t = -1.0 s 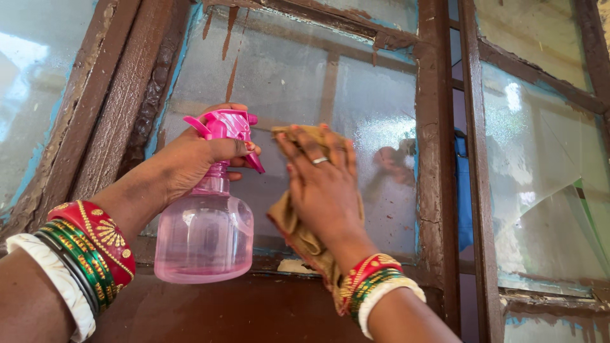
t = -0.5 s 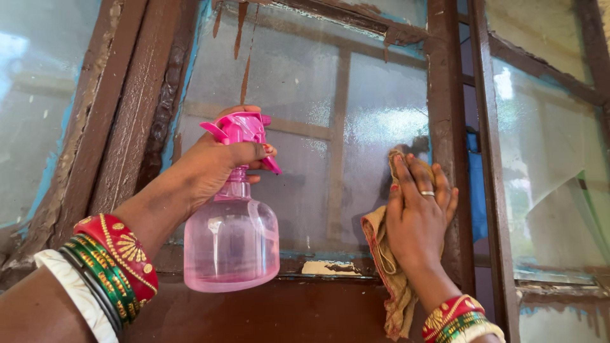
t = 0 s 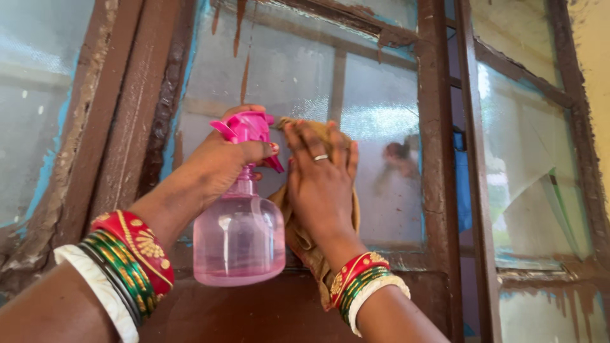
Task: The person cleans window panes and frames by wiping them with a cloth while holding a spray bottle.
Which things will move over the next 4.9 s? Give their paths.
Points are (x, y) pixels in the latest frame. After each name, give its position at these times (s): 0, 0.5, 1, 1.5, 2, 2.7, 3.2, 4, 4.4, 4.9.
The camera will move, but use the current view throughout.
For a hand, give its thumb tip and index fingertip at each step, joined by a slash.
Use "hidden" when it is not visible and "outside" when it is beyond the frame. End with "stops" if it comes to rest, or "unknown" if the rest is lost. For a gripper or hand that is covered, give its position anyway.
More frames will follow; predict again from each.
pink spray bottle: (241, 210) (241, 203) (236, 201) (231, 203) (229, 201) (222, 201) (231, 196) (232, 202) (233, 201) (228, 199)
tan cleaning cloth: (315, 210) (401, 231) (328, 209) (370, 201) (363, 220) (397, 234) (392, 228) (368, 213) (355, 222) (366, 220)
left hand: (276, 150)/(264, 110) (274, 149)/(263, 109) (270, 145)/(263, 109) (267, 143)/(259, 108) (265, 144)/(260, 111) (260, 144)/(252, 107) (265, 143)/(260, 106) (273, 148)/(263, 108) (269, 147)/(262, 111) (266, 144)/(260, 108)
right hand: (298, 162)/(294, 124) (391, 186)/(391, 155) (306, 169)/(303, 131) (359, 144)/(357, 122) (337, 177)/(332, 146) (380, 193)/(365, 171) (377, 182)/(366, 154) (354, 167)/(341, 142) (342, 168)/(340, 138) (351, 175)/(342, 145)

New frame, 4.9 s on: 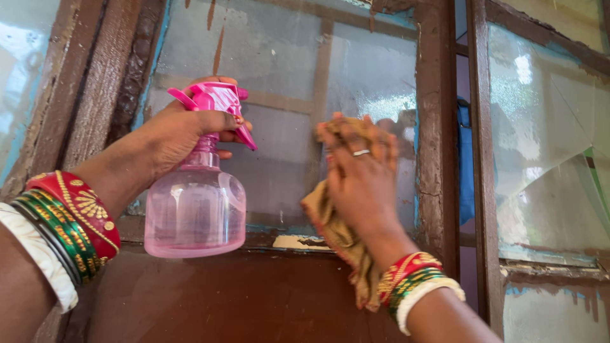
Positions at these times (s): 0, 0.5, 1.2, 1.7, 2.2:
tan cleaning cloth: (348, 205) (347, 197) (362, 194) (369, 216) (290, 210)
right hand: (332, 157)/(321, 125) (337, 141)/(331, 108) (351, 142)/(343, 110) (358, 164)/(356, 128) (264, 165)/(256, 129)

